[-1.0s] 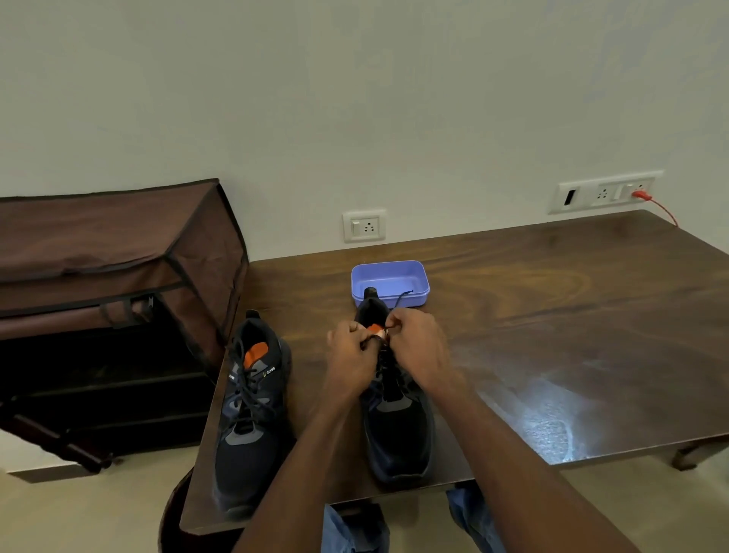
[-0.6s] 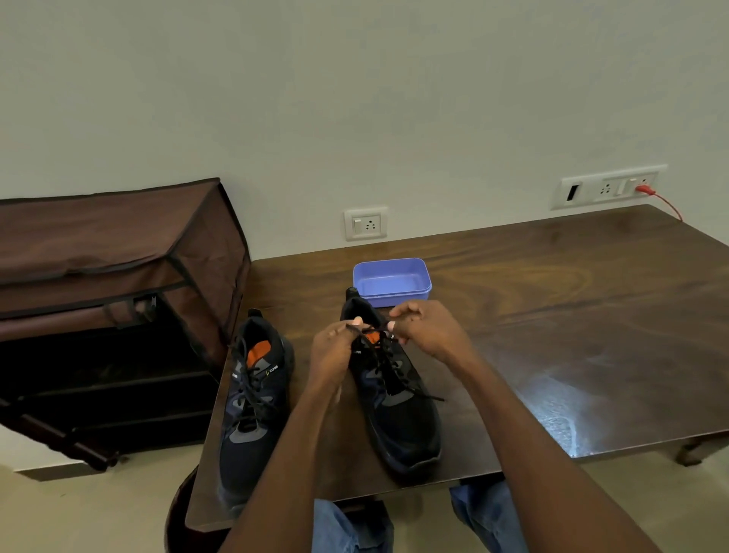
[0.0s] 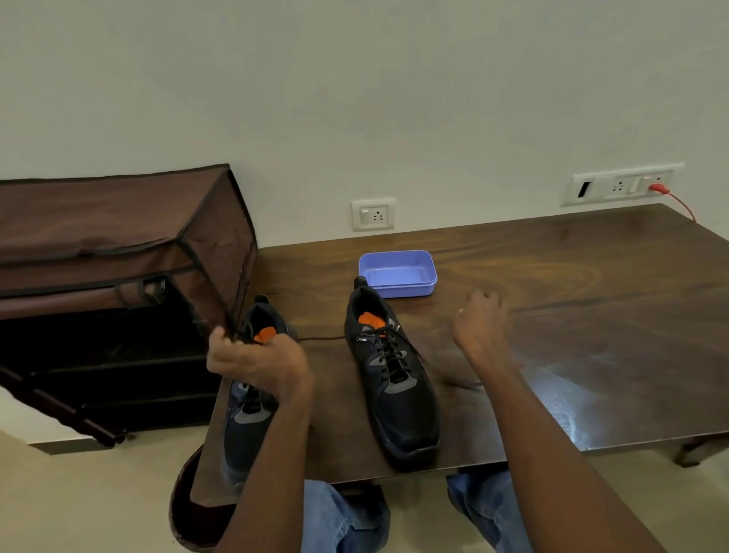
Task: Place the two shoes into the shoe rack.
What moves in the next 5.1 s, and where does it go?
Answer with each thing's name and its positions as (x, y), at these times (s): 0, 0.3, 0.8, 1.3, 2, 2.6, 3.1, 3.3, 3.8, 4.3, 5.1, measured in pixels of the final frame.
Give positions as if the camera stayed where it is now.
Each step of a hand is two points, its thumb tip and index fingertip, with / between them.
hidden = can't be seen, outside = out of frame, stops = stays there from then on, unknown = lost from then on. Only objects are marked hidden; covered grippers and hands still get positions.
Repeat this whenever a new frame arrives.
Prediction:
black sneaker with orange insole: (392, 374) (394, 377) (393, 377) (400, 378) (405, 385) (405, 388) (407, 391) (407, 392) (405, 388) (405, 389) (406, 383)
left hand: (268, 349)/(228, 332) (374, 341)/(369, 333) (356, 339)/(363, 344) (371, 307)/(379, 315) (376, 318)/(376, 307) (387, 321)/(384, 314) (383, 312)/(389, 314) (377, 318)/(382, 325) (380, 322)/(375, 338) (384, 315)/(391, 327) (381, 311)/(378, 336)
right hand: (462, 313)/(461, 311) (390, 337)/(393, 332) (408, 331)/(406, 339) (386, 299)/(388, 315) (390, 311)/(379, 299) (386, 321)/(385, 322) (389, 330)/(393, 327) (397, 329)/(392, 333) (403, 330)/(396, 328) (391, 332)/(402, 347) (424, 373)/(435, 389)

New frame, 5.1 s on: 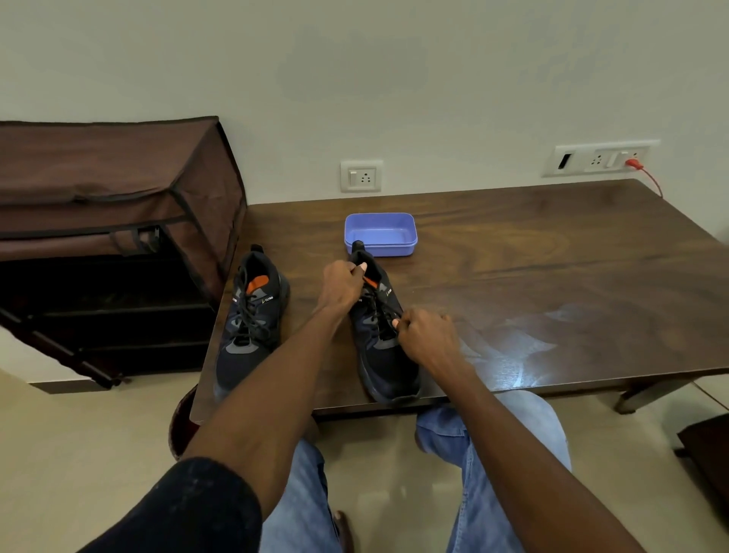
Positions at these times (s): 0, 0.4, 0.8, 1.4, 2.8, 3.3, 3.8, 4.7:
black sneaker with orange insole: (380, 328) (374, 327) (342, 332) (345, 330) (317, 301) (306, 300) (166, 295) (74, 302)
black sneaker with orange insole: (252, 322) (248, 327) (279, 342) (278, 341) (369, 303) (363, 274) (214, 253) (117, 292)
left hand: (362, 265)/(358, 287) (280, 309)/(235, 293) (306, 318)/(274, 295) (254, 295)/(255, 300) (340, 329)/(328, 332) (322, 345)/(304, 351) (172, 343)/(162, 353) (69, 322)/(77, 319)
right hand: (397, 319)/(406, 333) (366, 309)/(379, 290) (332, 317)/(344, 304) (313, 279)/(286, 274) (357, 331)/(378, 325) (348, 344)/(370, 350) (206, 326)/(233, 332) (111, 326)/(137, 327)

